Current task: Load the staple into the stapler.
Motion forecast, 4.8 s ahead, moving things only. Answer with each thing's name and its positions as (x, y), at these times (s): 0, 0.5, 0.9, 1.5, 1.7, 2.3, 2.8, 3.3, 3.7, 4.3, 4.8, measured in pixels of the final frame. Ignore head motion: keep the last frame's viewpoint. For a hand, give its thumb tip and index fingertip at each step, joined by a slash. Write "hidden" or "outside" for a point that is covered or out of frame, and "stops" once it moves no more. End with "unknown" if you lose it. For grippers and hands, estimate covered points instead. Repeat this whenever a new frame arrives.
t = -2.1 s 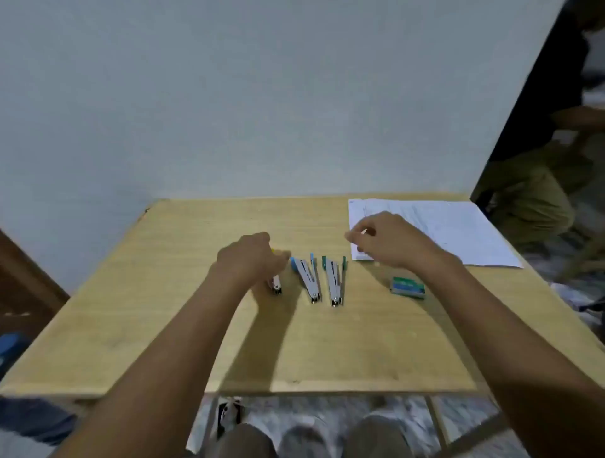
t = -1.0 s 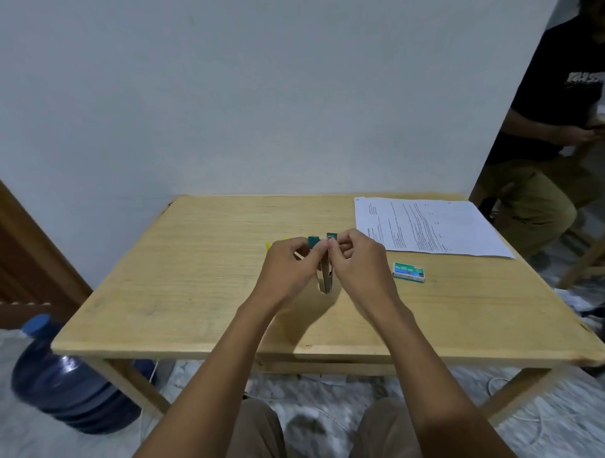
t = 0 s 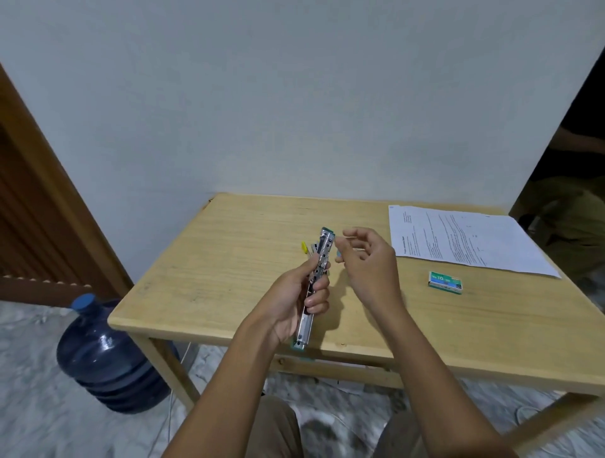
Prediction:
green-tipped metal stapler: (313, 288) (300, 292) (288, 294) (292, 291) (291, 290) (290, 294) (292, 295) (332, 264) (305, 302) (348, 293) (346, 292)
left hand: (321, 254)/(327, 268) (305, 252)/(312, 277) (286, 253)/(299, 278) (293, 249)/(298, 279) (292, 248)/(300, 274) (291, 254)/(299, 278) (296, 257)/(311, 267) (331, 259)/(333, 274) (322, 261)/(330, 280) (348, 286)/(345, 298) (357, 280)/(347, 278)
right hand: (339, 236)/(342, 232) (314, 252)/(306, 242) (299, 272)/(297, 271) (301, 251)/(296, 233) (299, 257)/(293, 238) (305, 259)/(292, 266) (321, 252)/(303, 257) (342, 265)/(326, 255) (392, 267)/(377, 260) (394, 274)/(375, 271) (437, 272)/(445, 273)

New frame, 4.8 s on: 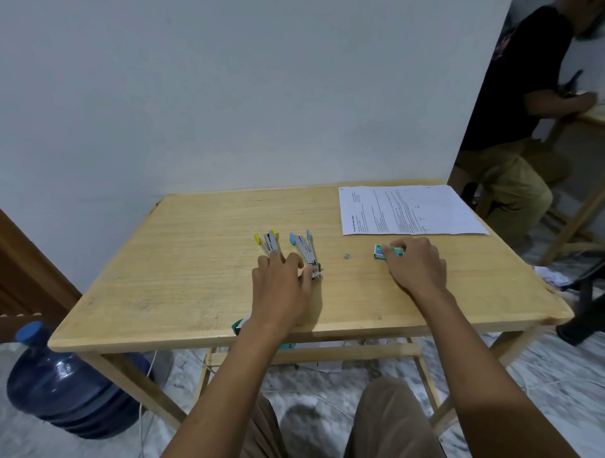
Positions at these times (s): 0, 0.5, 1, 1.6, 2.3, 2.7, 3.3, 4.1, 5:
green-tipped metal stapler: (301, 275) (280, 292) (280, 292) (280, 292) (280, 292) (280, 292) (280, 292) hidden (272, 287)
small green staple box: (388, 252) (384, 269) (380, 267) (383, 268) (382, 267) (378, 266) (377, 267) (389, 271) (389, 271)
silver strip of staples: hidden hidden hidden hidden hidden hidden (372, 270) (372, 243) (295, 257)
left hand: (308, 262)/(300, 262) (376, 272)/(367, 262) (377, 269)/(371, 262) (371, 269)/(371, 262) (372, 270)/(368, 263) (373, 270)/(368, 265) (372, 270)/(367, 263) (327, 256)/(313, 241) (288, 255)/(299, 268)
right hand: (384, 244)/(392, 244) (379, 262)/(402, 256) (389, 257)/(394, 250) (386, 271)/(384, 258) (370, 268)/(368, 267) (367, 271)/(369, 274) (369, 275)/(372, 269) (372, 244)/(368, 242) (299, 260)/(296, 251)

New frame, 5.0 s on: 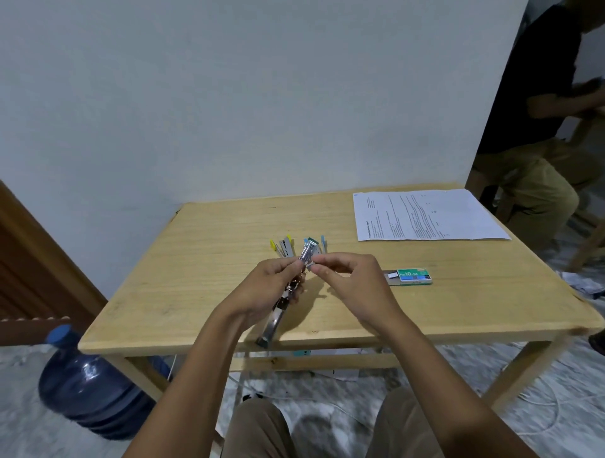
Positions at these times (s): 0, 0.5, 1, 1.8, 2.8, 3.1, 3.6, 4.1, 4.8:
green-tipped metal stapler: (287, 294) (295, 299) (297, 305) (296, 309) (299, 306) (299, 306) (291, 277) (318, 269) (316, 273)
left hand: (302, 262)/(314, 275) (304, 267)/(323, 268) (307, 273)/(324, 278) (306, 278)/(323, 280) (307, 273)/(325, 278) (304, 271)/(320, 273) (279, 248)/(291, 249) (313, 266)/(330, 265) (322, 273)/(333, 274)
right hand: (313, 267)/(311, 257) (309, 269)/(301, 262) (315, 280)/(308, 274) (319, 272)/(313, 256) (313, 274)/(311, 269) (318, 266)/(313, 262) (298, 330)/(298, 300) (327, 246)/(327, 233) (328, 243)/(311, 248)

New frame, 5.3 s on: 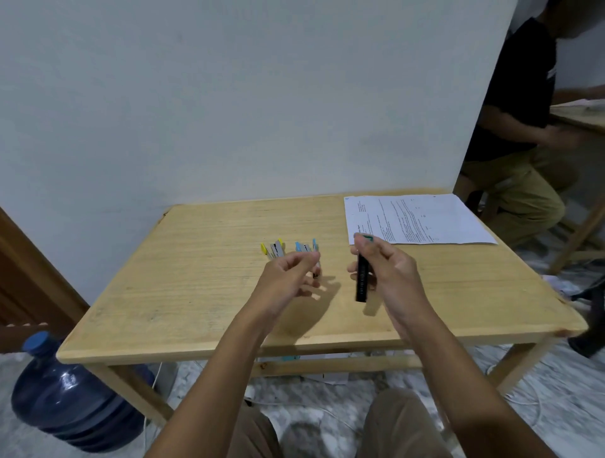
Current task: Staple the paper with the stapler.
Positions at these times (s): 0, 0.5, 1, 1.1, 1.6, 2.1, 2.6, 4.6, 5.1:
green-tipped metal stapler: (363, 269) (431, 248) (425, 244) (430, 248) (433, 226) (408, 225) (401, 227) (360, 226) (279, 264)
printed white paper: (413, 219) (413, 219) (413, 219) (414, 220) (344, 205) (316, 211) (324, 226) hidden (249, 247)
left hand: (319, 253)/(324, 261) (373, 225)/(343, 227) (366, 231)/(350, 229) (361, 227)/(358, 226) (302, 207)/(288, 204) (265, 211)/(257, 202) (249, 214)/(225, 218) unknown
right hand: (358, 239)/(350, 240) (422, 214)/(414, 224) (420, 214)/(413, 224) (420, 215)/(415, 232) (408, 211)/(423, 235) (380, 215)/(392, 229) (378, 207)/(385, 217) (334, 223)/(347, 226) (261, 263)/(258, 247)

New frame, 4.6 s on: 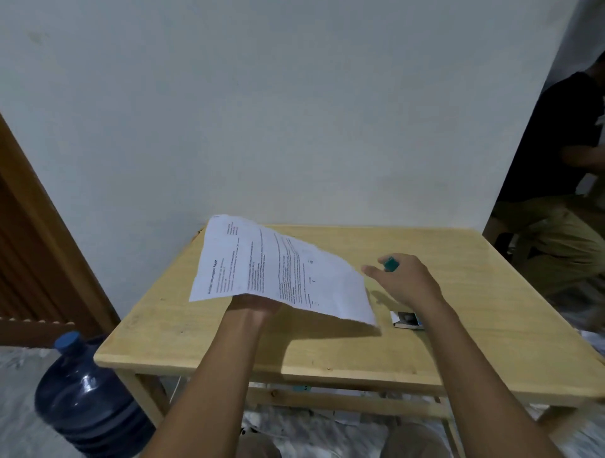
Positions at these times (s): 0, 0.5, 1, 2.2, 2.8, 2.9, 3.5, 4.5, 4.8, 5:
green-tipped metal stapler: (390, 266) (309, 296) hidden (382, 289) (377, 292) (375, 293) (365, 326) stops
printed white paper: hidden (284, 277) (331, 282) (322, 274) (325, 262) (318, 265) (310, 266) stops
right hand: (365, 262)/(377, 265) (293, 294)/(290, 277) (321, 292)/(323, 280) (353, 269)/(354, 269) (358, 266)/(358, 268) (354, 268)/(353, 270) (353, 292)/(345, 303) (350, 282)/(338, 295) (347, 283)/(337, 293) (345, 284)/(337, 292)

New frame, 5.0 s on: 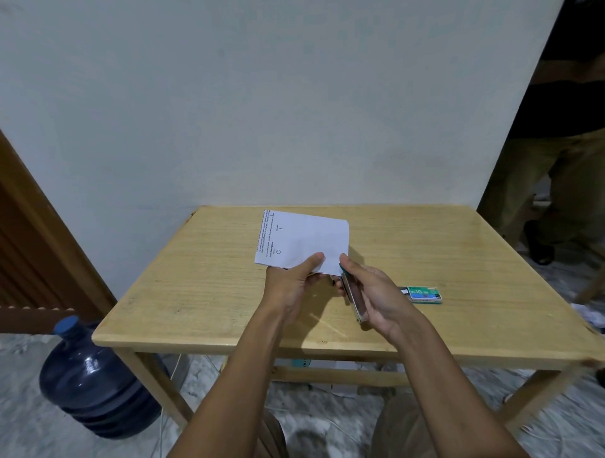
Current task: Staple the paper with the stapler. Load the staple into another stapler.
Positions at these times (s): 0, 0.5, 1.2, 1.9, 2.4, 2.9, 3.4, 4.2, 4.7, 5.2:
green-tipped metal stapler: (354, 295) (353, 296) (385, 258) (433, 219) (438, 218) (380, 229) (348, 219) stops
blue-tipped metal stapler: (332, 273) (332, 273) (332, 273) (332, 273) (332, 273) (332, 273) (335, 271) (346, 255) (346, 261) (339, 252)
printed white paper: (302, 242) (302, 242) (320, 257) (383, 212) (414, 228) stops
left hand: (323, 256)/(314, 246) (322, 257)/(315, 248) (285, 235)/(305, 246) (360, 197)/(362, 205) (396, 218)/(383, 223) (339, 253)/(319, 250) (339, 256)/(327, 257) (355, 247)/(348, 242) (350, 250)/(350, 248) (338, 256)/(338, 249)
right hand: (337, 255)/(328, 264) (336, 254)/(327, 269) (361, 242)/(356, 238) (413, 212)/(413, 207) (423, 208)/(425, 213) (374, 229)/(378, 237) (346, 219)/(355, 223) (346, 233)/(347, 253) (355, 237)/(347, 257) (346, 242)/(334, 261)

